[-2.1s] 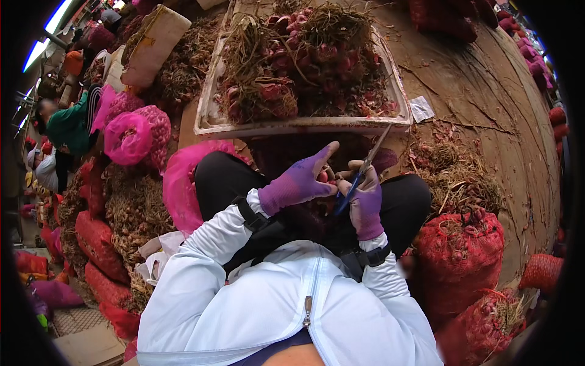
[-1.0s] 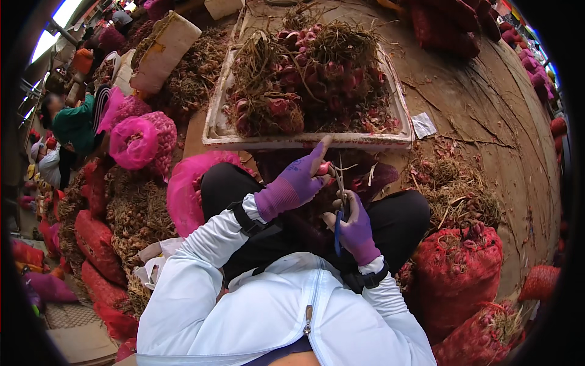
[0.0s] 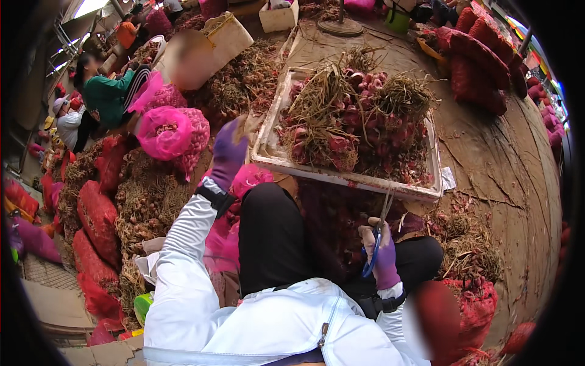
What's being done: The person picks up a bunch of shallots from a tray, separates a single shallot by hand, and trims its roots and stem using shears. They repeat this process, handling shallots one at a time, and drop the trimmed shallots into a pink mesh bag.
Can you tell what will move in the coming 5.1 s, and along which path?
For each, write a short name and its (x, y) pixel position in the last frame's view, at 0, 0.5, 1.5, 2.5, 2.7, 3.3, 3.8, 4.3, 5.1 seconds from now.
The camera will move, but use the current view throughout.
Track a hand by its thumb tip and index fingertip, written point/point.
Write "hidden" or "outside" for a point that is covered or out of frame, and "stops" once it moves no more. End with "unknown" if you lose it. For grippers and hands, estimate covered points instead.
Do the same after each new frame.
blue-handled shears: (379, 229) (374, 196) (333, 170) (317, 159) (319, 157) (341, 200) (337, 184) (400, 175) (387, 226)
bunch of shallots with dry stalks: (319, 128) (321, 128) (313, 121) (308, 119) (306, 118) (316, 130) stops
pink shallot cluster with stem: hidden hidden (297, 138) (292, 140) (292, 142) (334, 140) (316, 145) (380, 169) (375, 225)
left hand: (245, 134)/(243, 117) (318, 108)/(319, 98) (295, 125)/(293, 101) (290, 131)/(292, 114) (286, 136)/(289, 109) (327, 136)/(335, 132) (302, 145)/(316, 139) (368, 173)/(372, 165) (378, 223)/(375, 219)
right hand: (371, 229)/(370, 219) (365, 198)/(360, 193) (327, 166)/(318, 177) (322, 149)/(307, 167) (319, 149)/(311, 168) (341, 208)/(326, 204) (323, 178)/(325, 187) (385, 176)/(390, 170) (369, 231)/(385, 218)

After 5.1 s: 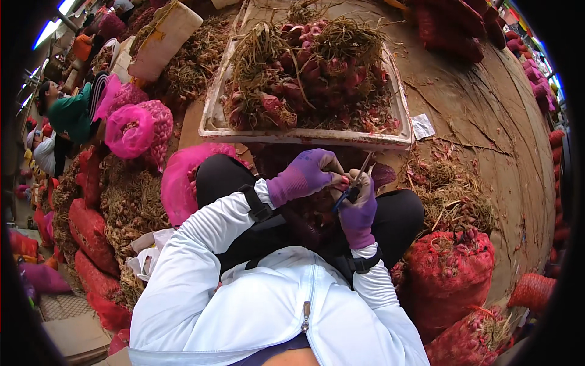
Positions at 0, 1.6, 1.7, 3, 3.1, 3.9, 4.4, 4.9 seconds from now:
blue-handled shears: (355, 182) (377, 178) (384, 180) (365, 174) (366, 175) (367, 179) (363, 179) (358, 181)
pink shallot cluster with stem: (341, 182) (332, 196) (326, 193) (328, 176) (329, 177) (328, 186) (334, 187) (337, 188)
left hand: (342, 180)/(340, 176) (329, 200)/(336, 189) (319, 194)/(328, 186) (331, 177)/(329, 165) (332, 180)/(329, 165) (326, 183)/(328, 171) (329, 186)/(340, 171) (333, 196)/(342, 173)
right hand: (335, 189)/(351, 173) (358, 179)/(370, 166) (367, 176)/(381, 166) (340, 181)/(355, 171) (341, 179)/(355, 169) (346, 186)/(358, 171) (342, 193)/(350, 173) (342, 195)/(347, 174)

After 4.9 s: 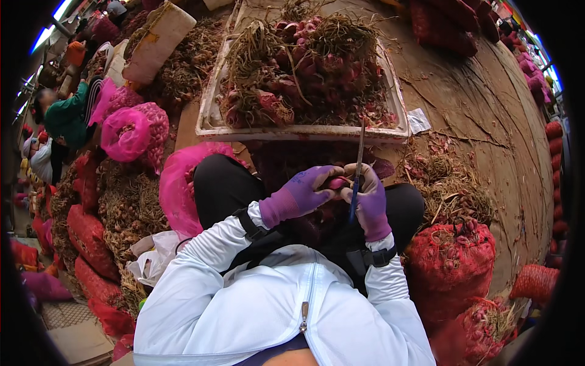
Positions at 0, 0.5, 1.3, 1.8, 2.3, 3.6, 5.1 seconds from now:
blue-handled shears: (357, 176) (354, 181) (364, 176) (370, 180) (355, 185) (330, 188) (359, 185)
pink shallot cluster with stem: (336, 183) (339, 183) (332, 170) (335, 177) (332, 185) (315, 162) (316, 175)
left hand: (332, 191)/(341, 169) (337, 190)/(341, 182) (329, 174)/(327, 168) (327, 182)/(331, 174) (329, 192)/(341, 172) (302, 148)/(315, 143) (316, 165)/(323, 167)
right hand: (342, 190)/(346, 169) (341, 193)/(346, 176) (344, 179)/(356, 169) (352, 182)/(363, 169) (333, 190)/(347, 172) (311, 207)/(334, 181) (335, 192)/(345, 183)

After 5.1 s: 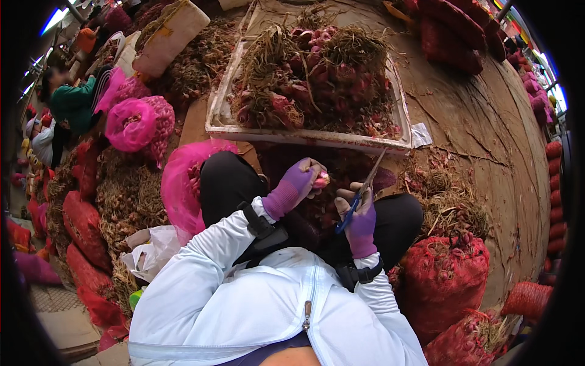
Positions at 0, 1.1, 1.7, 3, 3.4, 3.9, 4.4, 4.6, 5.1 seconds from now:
blue-handled shears: (361, 192) (346, 202) (350, 194) (287, 131) (358, 156) (360, 178) (357, 182) (366, 178) (359, 180)
pink shallot cluster with stem: (320, 179) (304, 182) hidden hidden hidden hidden hidden hidden hidden
red shallot with dry roots: hidden hidden hidden (240, 94) (325, 151) (337, 173) (330, 182) (339, 174) (340, 178)
left hand: (321, 170)/(327, 172) (299, 173)/(309, 172) (215, 162)/(202, 155) (228, 85)/(241, 88) (327, 160)/(336, 144) (336, 180)/(346, 169) (332, 167)/(335, 170) (336, 177)/(342, 176) (334, 191)/(342, 182)
right hand: (338, 197)/(348, 190) (330, 205)/(338, 194) (334, 197)/(343, 185) (284, 126)/(278, 145) (340, 158)/(346, 147) (343, 180)/(354, 169) (343, 182)/(355, 166) (350, 177)/(363, 164) (347, 189)/(355, 169)

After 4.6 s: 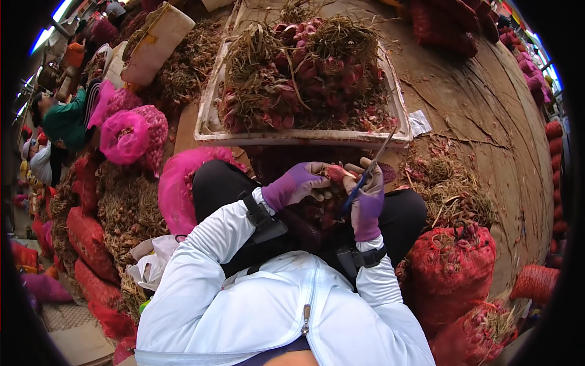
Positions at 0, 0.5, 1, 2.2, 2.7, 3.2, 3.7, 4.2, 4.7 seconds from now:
blue-handled shears: (365, 176) (358, 177) (363, 176) (363, 177) (364, 177) (359, 180) (371, 183) (367, 189) (359, 161)
red shallot with dry roots: (335, 173) (338, 176) (338, 180) (335, 180) (334, 179) (331, 185) (338, 184) hidden hidden
left hand: (332, 177)/(340, 175) (333, 191)/(340, 180) (334, 191)/(340, 171) (334, 186)/(339, 167) (334, 189)/(344, 168) (328, 191)/(339, 171) (339, 191)/(344, 173) (314, 162)/(313, 136) (252, 69)/(237, 73)
right hand: (348, 176)/(361, 160) (345, 188)/(352, 167) (344, 183)/(354, 168) (345, 185)/(357, 168) (344, 183)/(353, 170) (341, 187)/(352, 172) (356, 184)/(367, 173) (347, 183)/(368, 171) (359, 185)/(365, 149)

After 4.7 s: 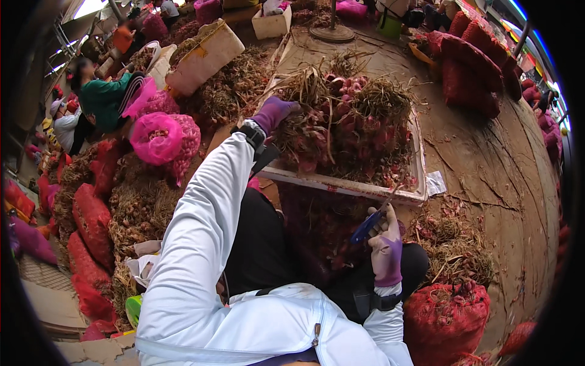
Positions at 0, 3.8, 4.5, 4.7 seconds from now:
blue-handled shears: (378, 214) (375, 227) (377, 227) (370, 231)
left hand: (298, 111)/(283, 111) (344, 229)/(357, 220) (349, 240)/(362, 221) (348, 227)/(356, 221)
right hand: (375, 235)/(385, 204) (361, 230)/(365, 218) (361, 233)/(371, 216) (357, 237)/(368, 216)

